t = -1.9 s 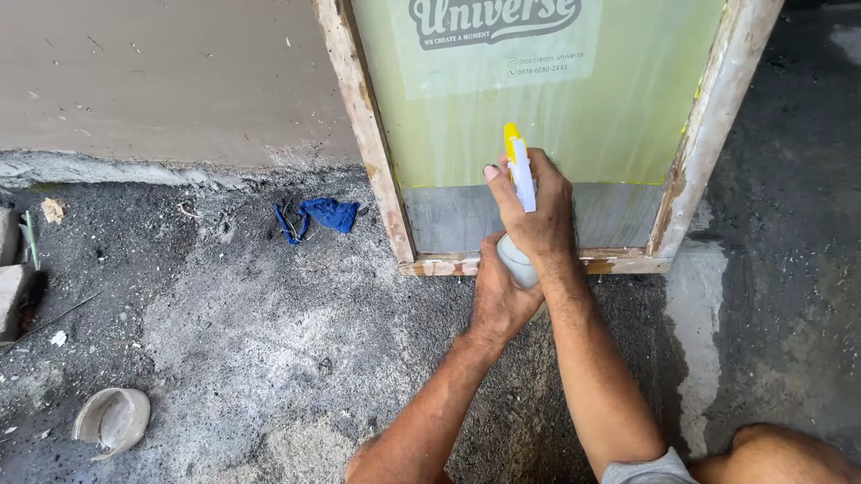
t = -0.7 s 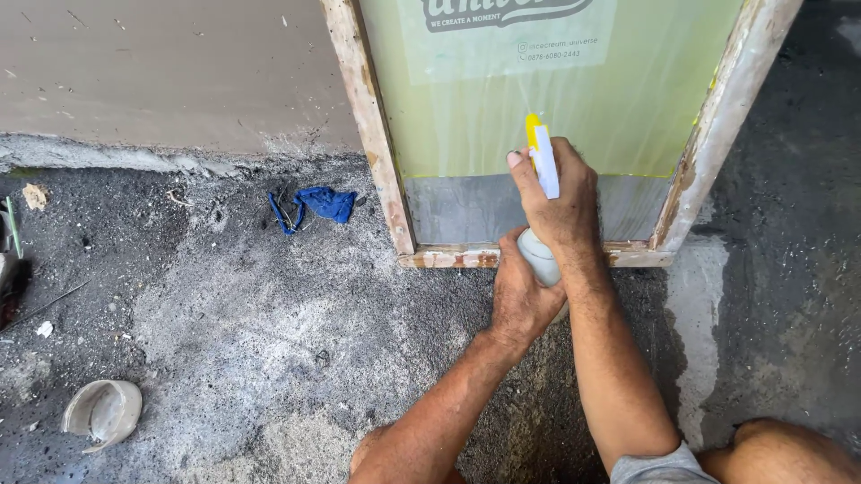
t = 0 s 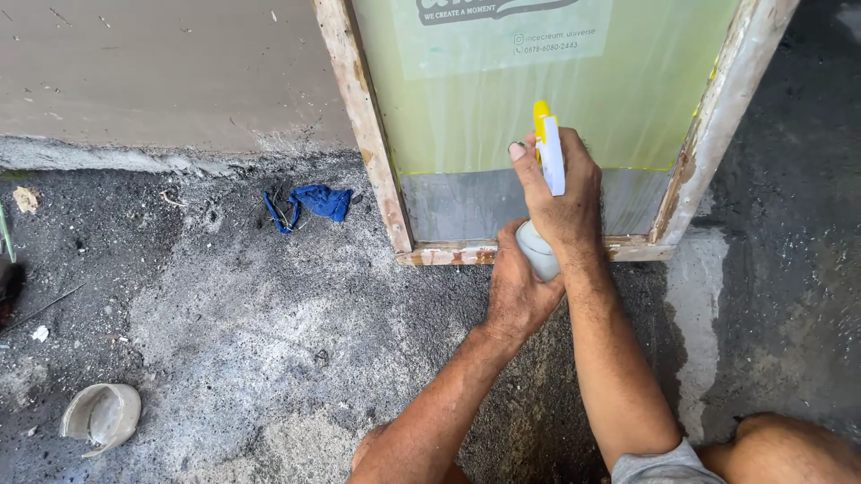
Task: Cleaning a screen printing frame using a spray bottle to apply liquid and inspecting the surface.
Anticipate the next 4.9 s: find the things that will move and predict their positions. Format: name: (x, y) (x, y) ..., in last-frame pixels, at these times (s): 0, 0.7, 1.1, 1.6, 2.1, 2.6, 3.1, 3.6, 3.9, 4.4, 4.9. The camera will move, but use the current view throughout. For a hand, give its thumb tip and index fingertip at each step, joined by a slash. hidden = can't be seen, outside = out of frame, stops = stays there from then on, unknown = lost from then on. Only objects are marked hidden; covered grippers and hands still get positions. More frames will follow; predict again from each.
white spray bottle with yellow nozzle: (546, 202) (547, 204) (551, 205) (553, 207) (558, 208) (558, 210) (557, 211) (560, 213) stops
left hand: (582, 267)/(523, 220) (587, 266)/(528, 224) (589, 270)/(530, 223) (589, 270)/(531, 221) (593, 273)/(533, 225) (595, 271)/(535, 225) (596, 272)/(535, 224) (598, 274)/(536, 227) stops
right hand: (517, 148)/(534, 144) (523, 151)/(536, 158) (523, 155)/(539, 147) (527, 154)/(543, 147) (532, 155)/(550, 150) (534, 154)/(547, 160) (533, 154)/(549, 166) (534, 154)/(550, 166) (537, 155)/(551, 163) (538, 154)/(555, 163) (540, 154)/(558, 163)

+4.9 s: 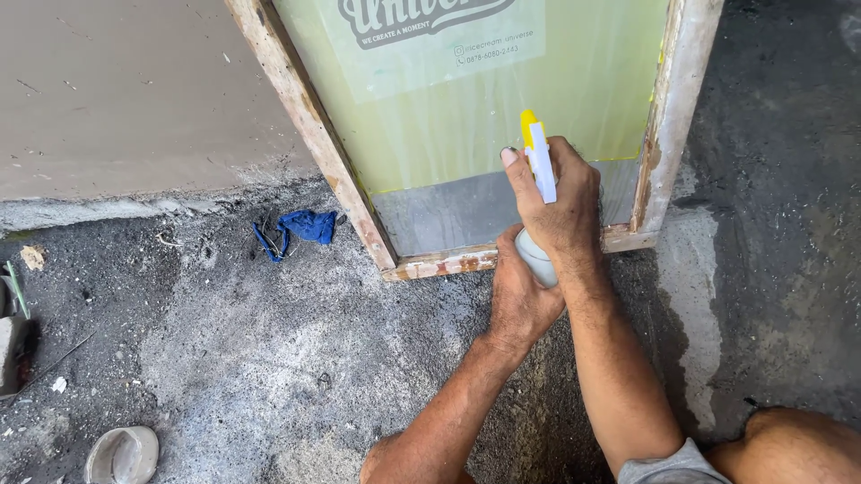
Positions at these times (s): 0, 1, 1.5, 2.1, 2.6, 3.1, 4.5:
right hand: (507, 154)/(527, 161) (515, 151)/(533, 158) (513, 154)/(531, 156) (517, 154)/(534, 155) (513, 156)/(531, 158) (514, 157)/(533, 150) (489, 163)/(510, 161)

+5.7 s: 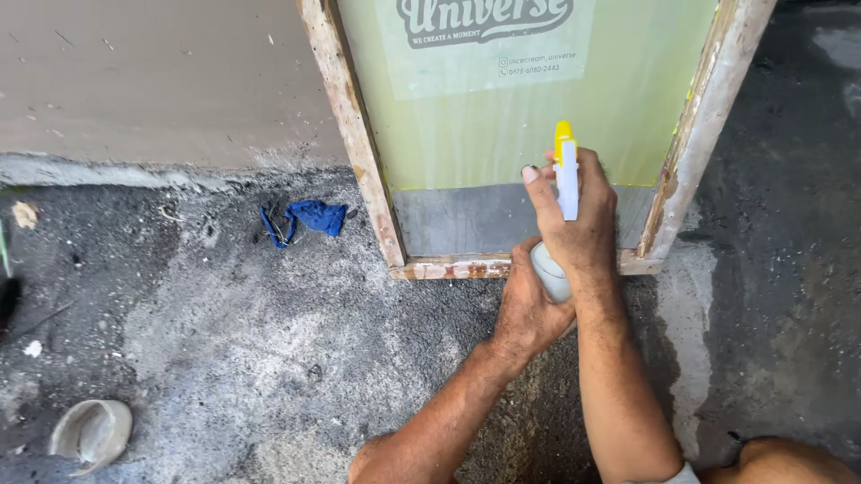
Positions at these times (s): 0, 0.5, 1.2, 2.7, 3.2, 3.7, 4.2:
white spray bottle with yellow nozzle: (560, 223) (546, 231) (552, 235) (588, 184) (588, 181) (583, 181) (574, 182)
left hand: (597, 289)/(539, 239) (589, 291)/(530, 244) (598, 294)/(536, 246) (611, 264)/(551, 207) (612, 262)/(549, 204) (611, 259)/(548, 207) (610, 252)/(540, 206)
right hand: (528, 171)/(552, 156) (514, 181)/(534, 174) (524, 181)/(543, 184) (556, 115)/(578, 102) (557, 110)/(579, 99) (549, 110)/(566, 118) (537, 114)/(554, 119)

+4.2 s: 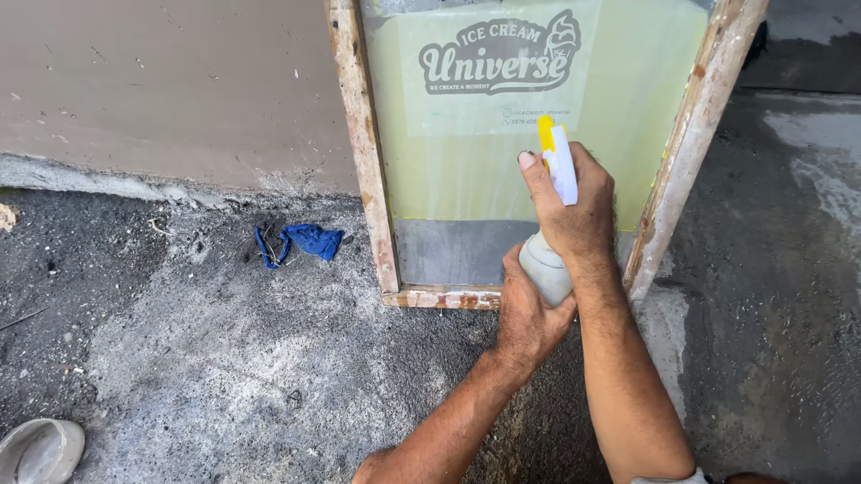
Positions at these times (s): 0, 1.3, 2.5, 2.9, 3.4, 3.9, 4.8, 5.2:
white spray bottle with yellow nozzle: (556, 221) (539, 218) (517, 228) (512, 231) (506, 233) (502, 240) (523, 237) (511, 237)
left hand: (586, 285)/(524, 242) (582, 281)/(517, 240) (571, 282)/(504, 248) (569, 281)/(502, 253) (561, 281)/(498, 255) (562, 287)/(496, 259) (565, 293)/(509, 262) (563, 289)/(499, 261)
right hand: (526, 161)/(540, 166) (501, 160)/(518, 166) (475, 177)/(494, 180) (467, 188)/(482, 180) (459, 190)/(476, 181) (455, 198)/(470, 193) (495, 185)/(513, 191) (474, 194)/(489, 187)

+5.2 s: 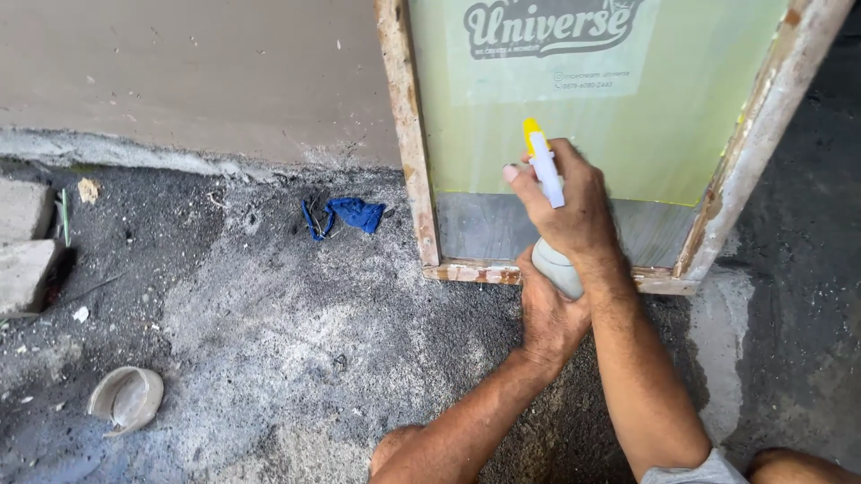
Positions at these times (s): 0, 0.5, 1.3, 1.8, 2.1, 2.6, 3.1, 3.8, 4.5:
white spray bottle with yellow nozzle: (554, 218) (541, 219) (554, 214) (549, 214) (536, 220) (557, 232) (578, 249) (568, 254) (579, 250)
left hand: (612, 276)/(540, 242) (604, 274)/(533, 244) (600, 280)/(540, 242) (597, 277)/(536, 240) (598, 273)/(528, 244) (606, 289)/(539, 249) (616, 311)/(557, 263) (622, 312)/(555, 271) (626, 311)/(565, 267)
right hand: (513, 172)/(530, 162) (493, 180)/(507, 162) (517, 158)/(543, 147) (513, 160)/(540, 154) (489, 184)/(508, 161) (530, 181)/(543, 181) (565, 196)/(581, 200) (535, 213)/(558, 193) (561, 198)/(581, 199)

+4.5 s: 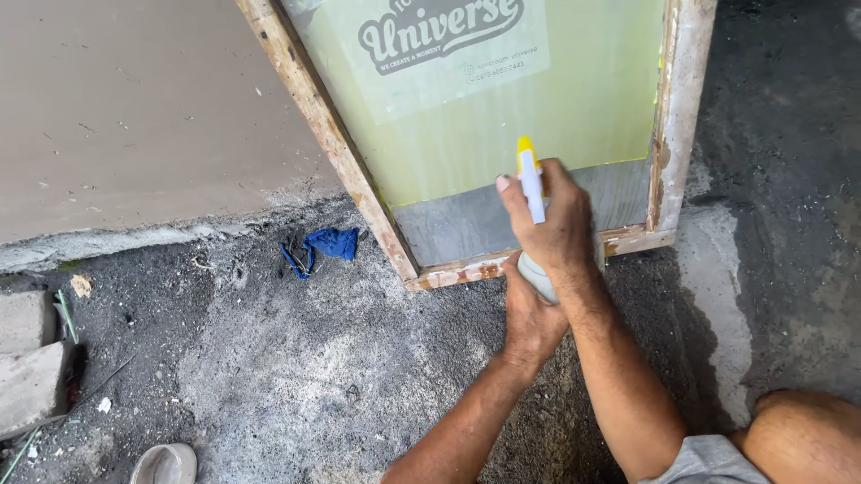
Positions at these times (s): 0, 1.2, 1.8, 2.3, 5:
white spray bottle with yellow nozzle: (535, 229) (564, 227) (548, 237) (547, 226) (724, 211)
right hand: (503, 182)/(525, 177) (533, 182)/(559, 158) (512, 195)/(534, 176) (507, 183)/(530, 160) (724, 135)/(761, 114)

